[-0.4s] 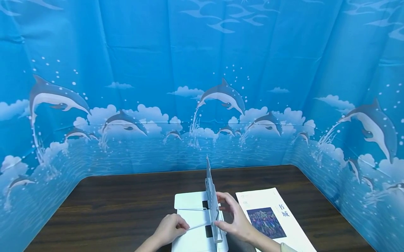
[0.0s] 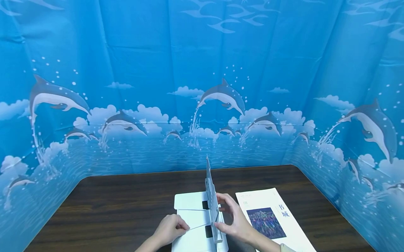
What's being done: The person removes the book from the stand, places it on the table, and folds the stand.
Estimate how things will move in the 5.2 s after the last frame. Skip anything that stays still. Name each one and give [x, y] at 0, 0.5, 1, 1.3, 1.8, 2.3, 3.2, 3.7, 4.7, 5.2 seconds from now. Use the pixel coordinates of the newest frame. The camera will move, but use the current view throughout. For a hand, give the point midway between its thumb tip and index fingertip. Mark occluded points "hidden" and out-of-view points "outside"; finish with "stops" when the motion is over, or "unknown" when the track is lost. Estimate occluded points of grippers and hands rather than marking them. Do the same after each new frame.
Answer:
light blue folding book stand: [205, 213] [205, 214] [202, 214] [200, 212] [198, 211] [196, 211] [192, 211] [190, 212] [188, 219] [189, 221]
left hand: [183, 231] [182, 232] [181, 229] [178, 213] [178, 202] [178, 205] [170, 213] [162, 218] [150, 238] [150, 241]
right hand: [209, 208] [207, 214] [203, 215] [198, 216] [193, 218] [190, 220] [191, 227] [188, 230] [186, 238] [186, 238]

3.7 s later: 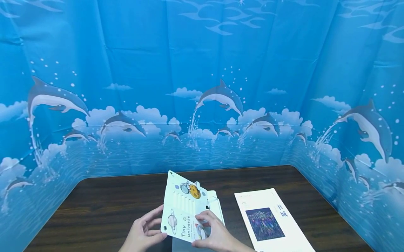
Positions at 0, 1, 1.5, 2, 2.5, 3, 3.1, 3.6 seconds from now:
light blue folding book stand: [189, 213] [188, 220] stops
left hand: [161, 218] [149, 239] [149, 242] stops
right hand: [187, 231] [185, 238] [185, 239] [185, 238] [186, 237] [192, 238] [192, 239] unknown

